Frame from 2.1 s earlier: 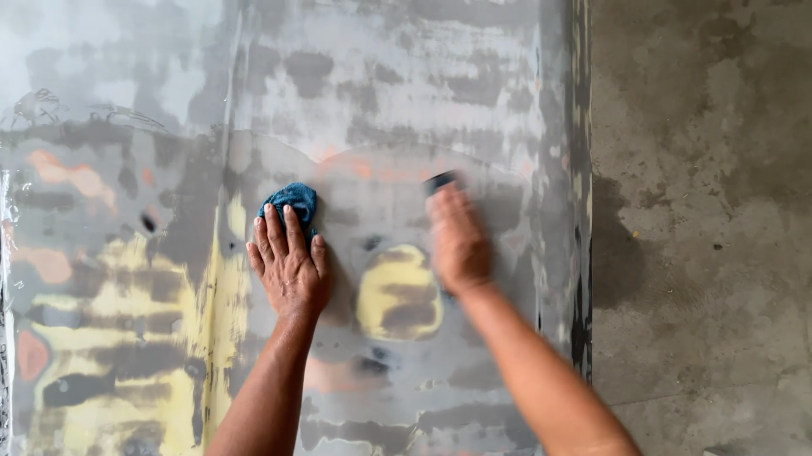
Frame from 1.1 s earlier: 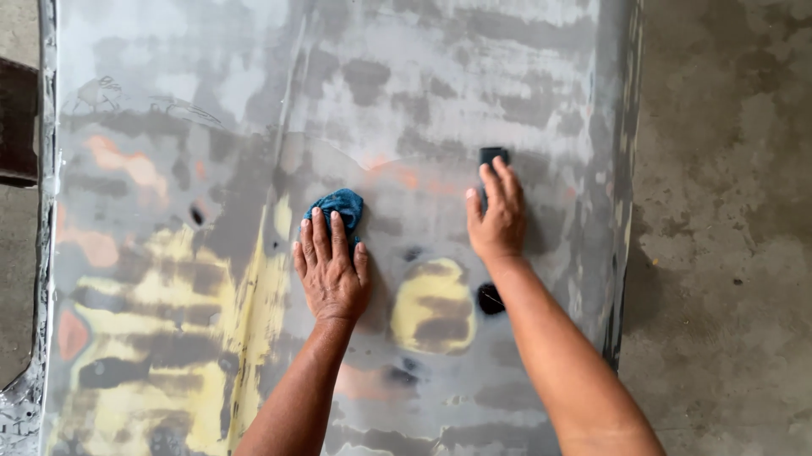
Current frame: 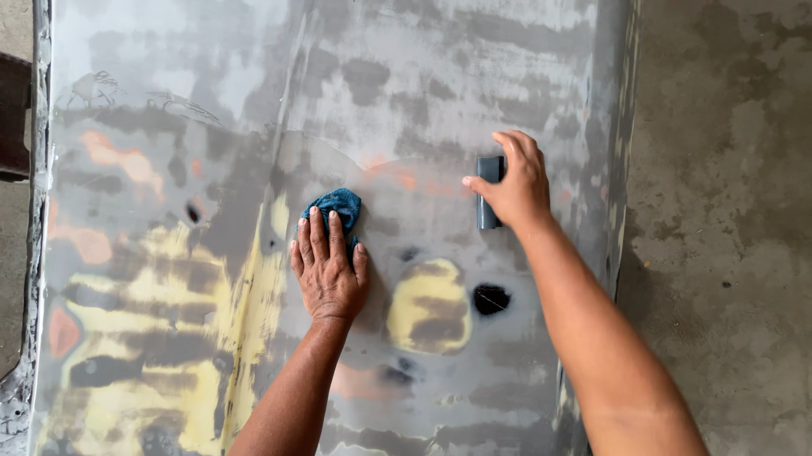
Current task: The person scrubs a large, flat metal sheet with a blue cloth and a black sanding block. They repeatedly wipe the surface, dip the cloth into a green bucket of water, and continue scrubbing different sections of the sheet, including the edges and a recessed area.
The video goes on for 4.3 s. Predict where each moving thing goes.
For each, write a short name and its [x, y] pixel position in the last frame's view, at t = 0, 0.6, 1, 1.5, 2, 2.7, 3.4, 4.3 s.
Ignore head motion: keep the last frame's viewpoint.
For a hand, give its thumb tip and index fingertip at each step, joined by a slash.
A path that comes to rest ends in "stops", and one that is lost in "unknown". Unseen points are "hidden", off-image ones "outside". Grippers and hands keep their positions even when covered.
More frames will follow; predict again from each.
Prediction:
blue cloth: [334, 222] [331, 220] [330, 219] [330, 218] [333, 244] stops
black sanding block: [490, 193] [488, 186] [482, 187] [478, 183] [472, 193] [460, 297] [460, 455] outside
left hand: [358, 245]/[331, 212] [357, 245]/[328, 211] [356, 244]/[327, 211] [357, 244]/[328, 210] [429, 262]/[396, 220] [448, 298]/[450, 286] [435, 454]/[436, 453] outside
right hand: [468, 184]/[492, 148] [473, 196]/[501, 173] [482, 189]/[491, 197] [475, 191]/[475, 182] [468, 198]/[498, 177] [477, 310]/[481, 273] outside/[469, 432] outside

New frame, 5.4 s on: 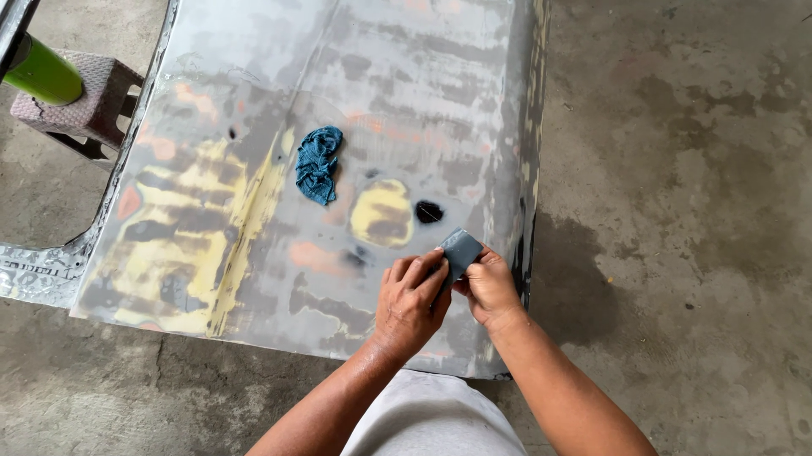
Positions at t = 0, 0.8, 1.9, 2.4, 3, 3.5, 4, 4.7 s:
blue cloth: [318, 165] [318, 165] [327, 169] [323, 203] [304, 207] [355, 138] [326, 230] [371, 271]
black sanding block: [459, 253] [431, 261] [447, 197] [426, 129] [428, 114] [437, 156] [457, 213] [442, 264]
left hand: [444, 285]/[446, 261] [426, 261]/[419, 245] [326, 181]/[311, 144] [315, 188]/[310, 164] [306, 190]/[294, 167] [363, 135]/[347, 108] [347, 228]/[334, 202] [408, 269]/[380, 252]
right hand: [458, 265]/[457, 251] [450, 252]/[442, 246] [446, 195]/[456, 186] [420, 131]/[426, 125] [423, 122]/[424, 115] [434, 168]/[436, 158] [452, 227]/[453, 216] [452, 279]/[443, 265]

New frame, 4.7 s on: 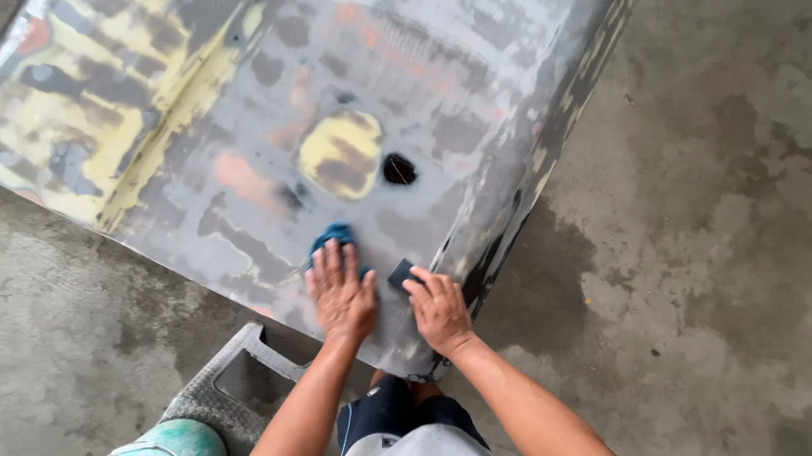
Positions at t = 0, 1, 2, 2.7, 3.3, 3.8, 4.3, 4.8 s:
blue cloth: [335, 248] [439, 174] [467, 82] [464, 70] [256, 276] [310, 71] [217, 69] [225, 79]
black sanding block: [406, 279] [508, 53] [499, 52] [496, 48] [390, 24] outside outside outside
left hand: [367, 272]/[339, 244] [486, 196]/[448, 173] [500, 109]/[469, 86] [498, 95]/[472, 70] [284, 257]/[252, 277] [360, 71]/[319, 69] [258, 48]/[218, 66] [260, 78]/[221, 73]
right hand: [413, 299]/[406, 282] [504, 66]/[500, 45] [500, 67]/[493, 50] [498, 66]/[491, 49] [392, 40]/[385, 24] outside outside outside

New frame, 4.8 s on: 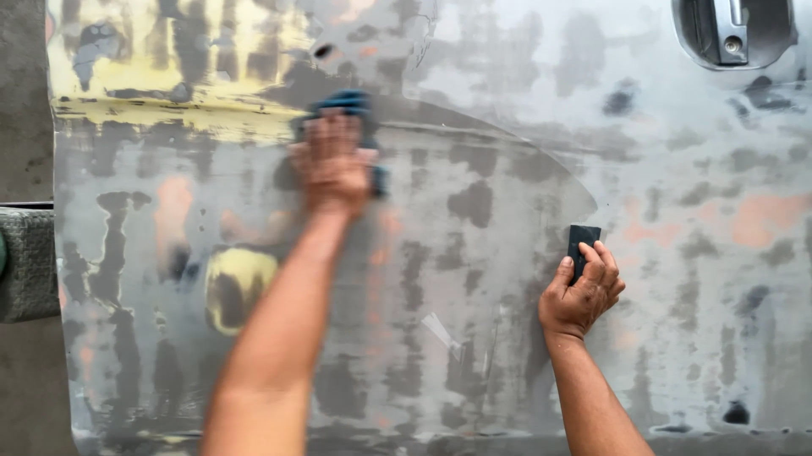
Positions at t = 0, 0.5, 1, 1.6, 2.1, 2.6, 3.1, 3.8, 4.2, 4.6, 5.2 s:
blue cloth: [340, 124] [509, 355] [299, 341] [205, 357] [204, 342] [206, 342] [207, 372] stops
black sanding block: [584, 251] [587, 247] [363, 304] [253, 336] [401, 281] [396, 279] [400, 301] [364, 366] [369, 387] [370, 399] [376, 394]
left hand: [366, 152]/[349, 115] [492, 393]/[511, 360] [312, 372]/[296, 338] [228, 384]/[207, 353] [227, 380]/[209, 345] [233, 378]/[213, 343] [248, 380]/[221, 352] [363, 369]/[366, 352] [360, 383]/[368, 370] [363, 403]/[369, 382] [366, 387]/[378, 372]
right hand: [567, 262]/[581, 246] [571, 258]/[586, 243] [372, 336]/[359, 319] [281, 354]/[256, 339] [402, 299]/[400, 278] [402, 300]/[398, 282] [388, 317]/[408, 291] [373, 379]/[366, 352] [376, 403]/[375, 376] [378, 407]/[376, 389] [386, 396]/[385, 386]

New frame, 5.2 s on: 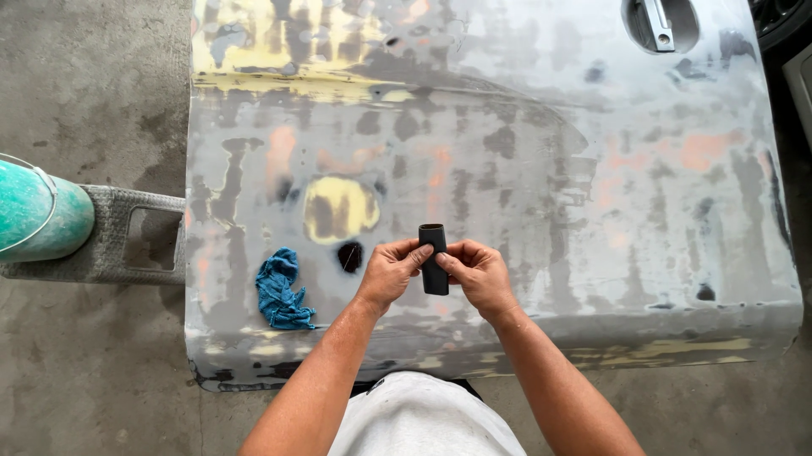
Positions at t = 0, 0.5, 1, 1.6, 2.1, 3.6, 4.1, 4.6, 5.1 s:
blue cloth: [282, 291] [282, 291] [285, 272] [382, 216] [378, 215] [376, 295] [316, 293] [226, 322] [119, 332]
black sanding block: [434, 258] [431, 258] [432, 246] [522, 158] [509, 114] [559, 226] [405, 260] [212, 301] [94, 300]
left hand: [429, 250]/[434, 246] [429, 264]/[429, 260] [326, 280]/[292, 254] [394, 227]/[381, 199] [398, 225]/[380, 198] [386, 312]/[375, 284] [310, 308]/[300, 283] [194, 322]/[200, 300] [74, 304]/[86, 286]
right hand: [442, 256]/[439, 255] [436, 253]/[435, 252] [435, 242]/[451, 226] [514, 170]/[519, 160] [509, 126]/[506, 120] [552, 240]/[554, 226] [403, 273]/[404, 255] [219, 307]/[220, 293] [99, 314]/[102, 295]

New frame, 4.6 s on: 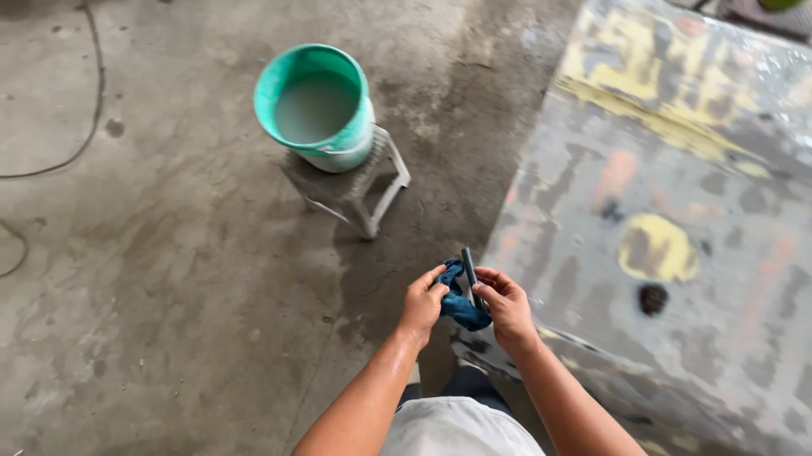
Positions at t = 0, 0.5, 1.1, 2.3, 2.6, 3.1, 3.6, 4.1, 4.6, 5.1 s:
blue cloth: [461, 298] [366, 259] [335, 156] [351, 124] [352, 125] [349, 127] [419, 108] [574, 51] [612, 29] outside
black sanding block: [471, 276] [372, 228] [341, 133] [346, 146] [328, 139] [332, 159] [378, 129] [486, 72] [523, 12] outside
left hand: [447, 287]/[448, 267] [366, 226]/[366, 212] [334, 129]/[336, 124] [343, 141]/[344, 136] [326, 130]/[326, 126] [329, 149]/[331, 144] [376, 114]/[379, 109] [496, 60]/[488, 60] [531, 11]/[532, 8] outside
right hand: [479, 286]/[478, 271] [372, 242]/[373, 225] [332, 152]/[347, 124] [351, 118]/[349, 123] [350, 111]/[353, 108] [340, 114]/[339, 129] [411, 102]/[427, 96] [572, 43]/[596, 36] [580, 32]/[608, 15] outside

